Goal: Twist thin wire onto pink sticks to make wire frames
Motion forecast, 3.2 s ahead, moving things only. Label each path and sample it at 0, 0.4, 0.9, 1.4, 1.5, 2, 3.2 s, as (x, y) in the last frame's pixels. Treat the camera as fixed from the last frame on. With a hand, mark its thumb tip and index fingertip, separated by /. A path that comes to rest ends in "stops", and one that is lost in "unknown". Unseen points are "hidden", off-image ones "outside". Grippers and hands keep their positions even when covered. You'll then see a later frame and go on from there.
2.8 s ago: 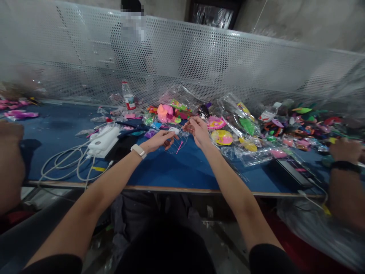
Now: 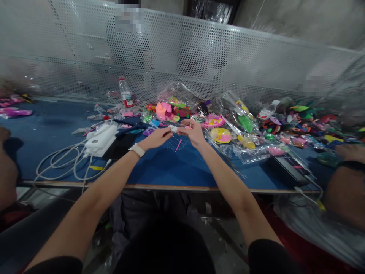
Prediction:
left hand: (174, 134)/(169, 138) (175, 134)/(170, 139) (175, 138)/(172, 140) (174, 140)/(171, 141) (174, 140)/(170, 142) (175, 141)/(171, 141) (173, 129)/(167, 133)
right hand: (177, 128)/(182, 124) (174, 134)/(178, 124) (175, 135)/(178, 124) (175, 133)/(178, 127) (175, 133)/(179, 128) (175, 133)/(179, 129) (173, 127)/(175, 128)

